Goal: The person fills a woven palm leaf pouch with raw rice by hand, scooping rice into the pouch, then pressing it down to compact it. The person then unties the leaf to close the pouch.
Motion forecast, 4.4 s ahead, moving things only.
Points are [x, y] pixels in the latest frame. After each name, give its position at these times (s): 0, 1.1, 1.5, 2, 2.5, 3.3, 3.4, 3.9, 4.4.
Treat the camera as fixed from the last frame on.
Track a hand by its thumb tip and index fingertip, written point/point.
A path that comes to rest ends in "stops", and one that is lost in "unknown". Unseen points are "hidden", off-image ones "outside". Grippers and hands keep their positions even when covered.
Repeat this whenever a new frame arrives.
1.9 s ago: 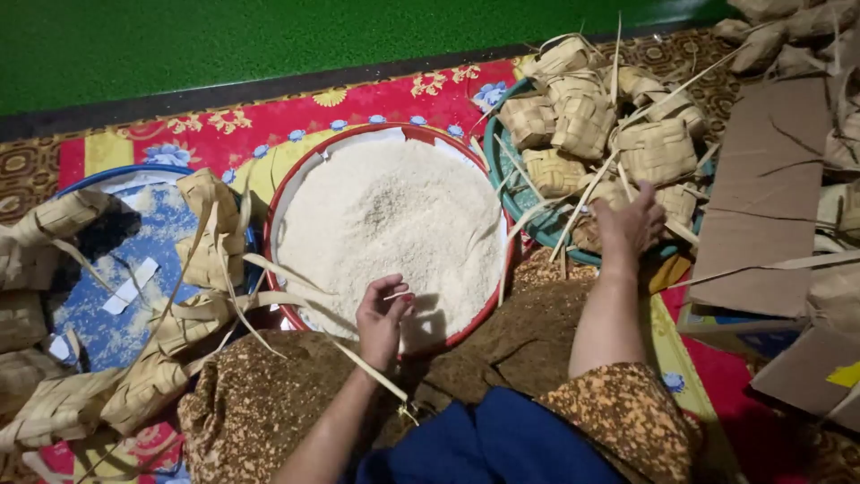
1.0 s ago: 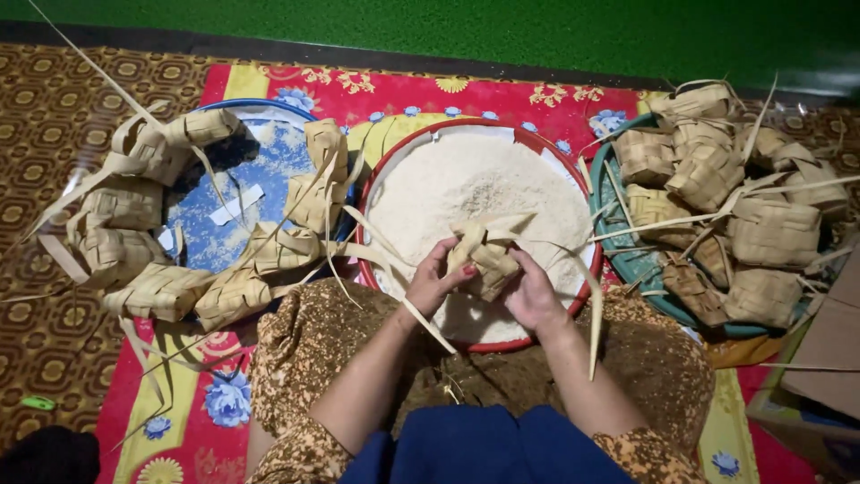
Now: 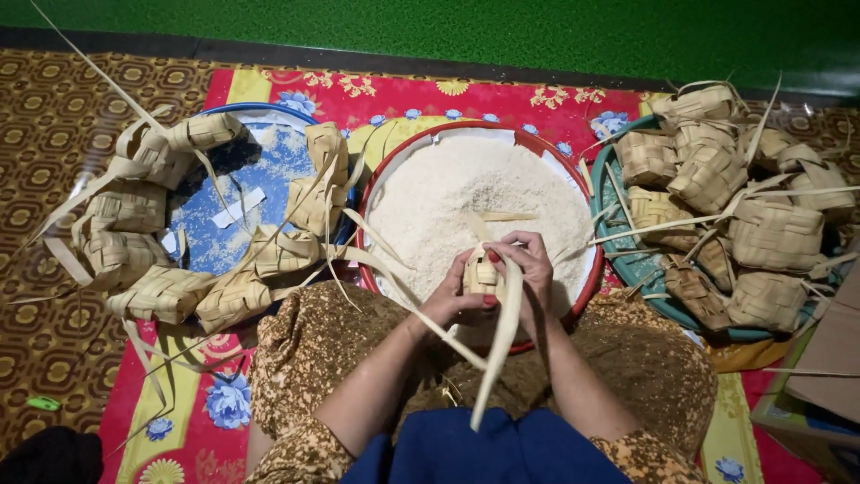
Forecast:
woven palm leaf pouch: [481, 276] [466, 274] [474, 281] [470, 274] [468, 276] [144, 286] [182, 266] [462, 259] [471, 266]
left hand: [498, 304]/[484, 247] [482, 289]/[467, 253] [486, 304]/[478, 260] [479, 297]/[481, 247] [486, 291]/[475, 246] [107, 276]/[83, 288] [160, 240]/[126, 245] [484, 268]/[464, 231] [492, 274]/[474, 240]
right hand: [487, 256]/[485, 246] [496, 266]/[486, 257] [487, 260]/[479, 252] [502, 254]/[490, 236] [503, 254]/[515, 236] [516, 246]/[513, 238] [511, 248]/[507, 240] [517, 247]/[529, 238] [537, 197]/[522, 194]

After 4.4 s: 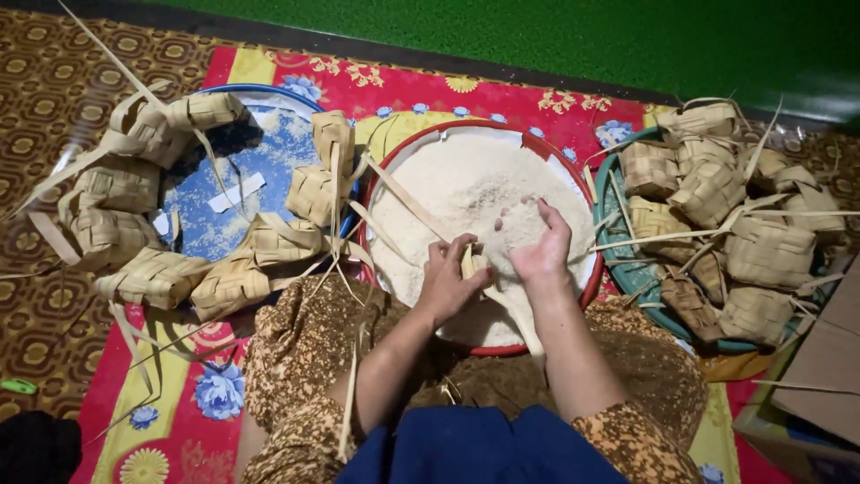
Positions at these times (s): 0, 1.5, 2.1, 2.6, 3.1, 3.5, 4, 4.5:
right hand: [542, 200]/[527, 195] [541, 224]/[521, 219] [517, 216]/[518, 208] [536, 220]/[519, 216] [534, 193]/[511, 190] [535, 224]/[527, 228] [550, 194]/[529, 193] [518, 228]/[519, 223]

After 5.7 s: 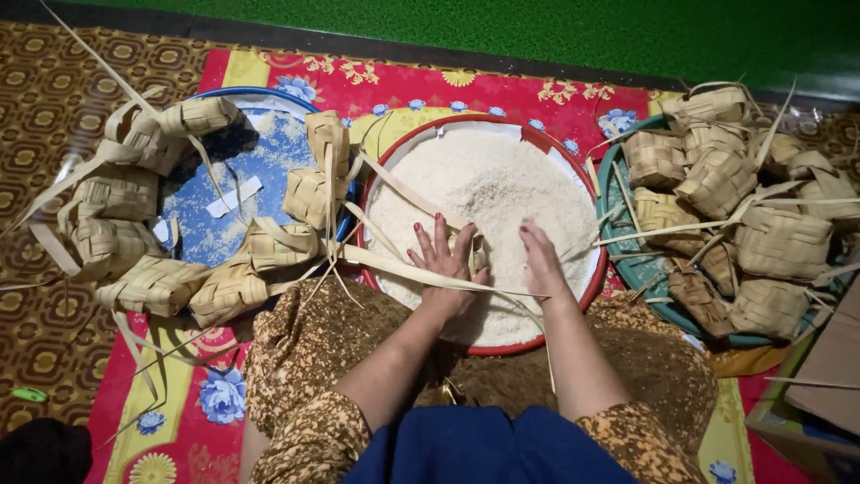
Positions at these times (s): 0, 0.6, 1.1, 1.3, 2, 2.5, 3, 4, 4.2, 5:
right hand: [524, 225]/[527, 217] [543, 185]/[524, 187] [530, 208]/[530, 205] [521, 223]/[511, 223] [546, 180]/[525, 184] [493, 228]/[508, 225] [530, 232]/[540, 200] [525, 228]/[525, 212] [518, 231]/[515, 226] [549, 185]/[520, 195]

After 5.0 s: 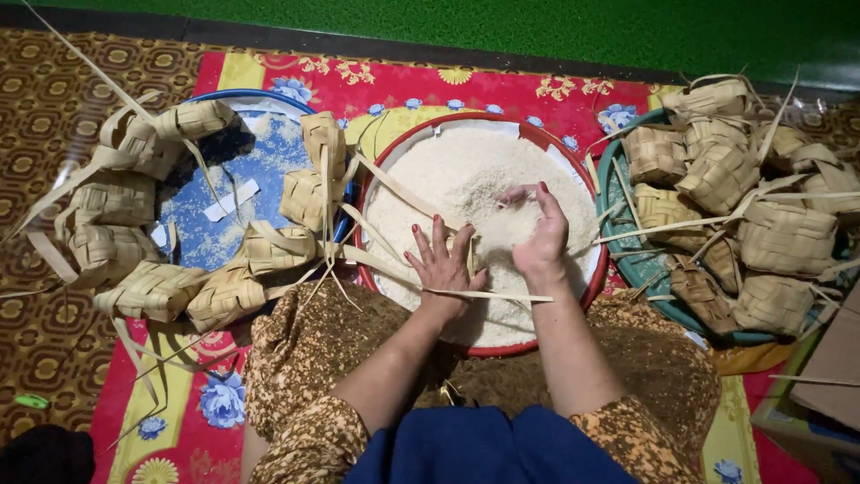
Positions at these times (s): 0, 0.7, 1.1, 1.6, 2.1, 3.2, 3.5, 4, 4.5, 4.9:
right hand: [546, 183]/[517, 193] [539, 212]/[520, 209] [545, 181]/[523, 191] [515, 228]/[509, 226] [544, 180]/[527, 190] [541, 191]/[520, 197] [530, 184]/[505, 186] [512, 227]/[502, 229] [536, 196]/[520, 200] [521, 213]/[521, 209]

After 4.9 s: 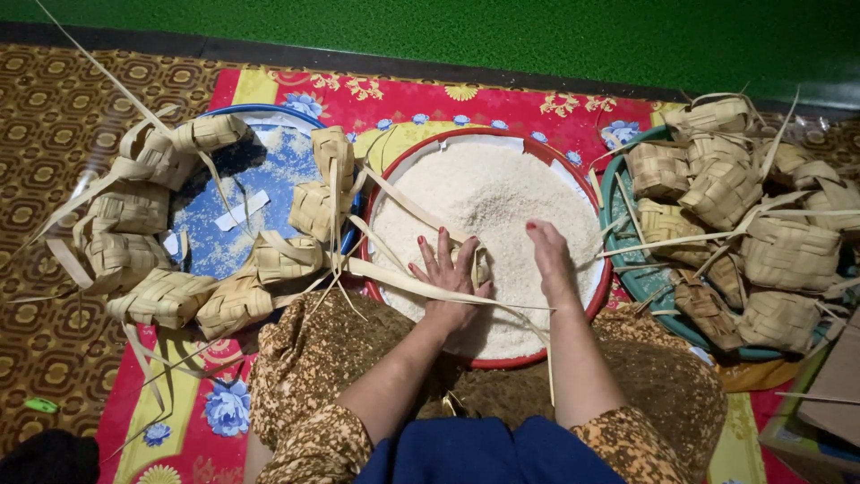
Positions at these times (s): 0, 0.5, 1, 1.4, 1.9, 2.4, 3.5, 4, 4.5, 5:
left hand: [491, 288]/[476, 242] [490, 288]/[474, 243] [491, 286]/[474, 242] [491, 287]/[475, 243] [491, 288]/[476, 242] [490, 285]/[474, 240] [491, 287]/[493, 246] [494, 279]/[479, 236] stops
right hand: [527, 225]/[527, 221] [525, 233]/[519, 232] [530, 207]/[513, 208] [519, 236]/[518, 231] [543, 214]/[528, 209] [511, 223]/[501, 207] [486, 256]/[485, 255] [478, 252]/[477, 251] [529, 232]/[531, 219] [514, 328]/[516, 339]

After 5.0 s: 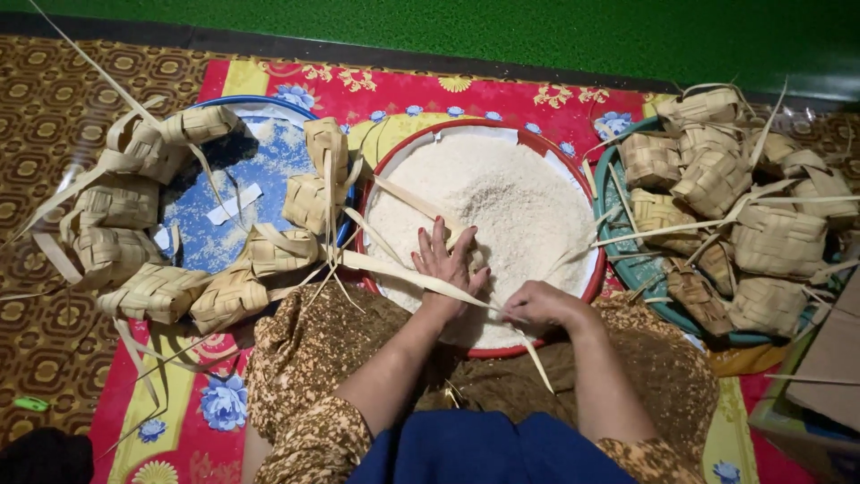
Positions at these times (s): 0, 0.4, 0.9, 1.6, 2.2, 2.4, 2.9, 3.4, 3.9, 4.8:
right hand: [512, 318]/[514, 330] [529, 265]/[513, 258] [541, 305]/[540, 305] [512, 318]/[498, 327] [480, 272]/[475, 266] [477, 296]/[480, 286] [487, 300]/[495, 303] [492, 293]/[493, 298] [472, 253]/[477, 259] [544, 233]/[541, 227]

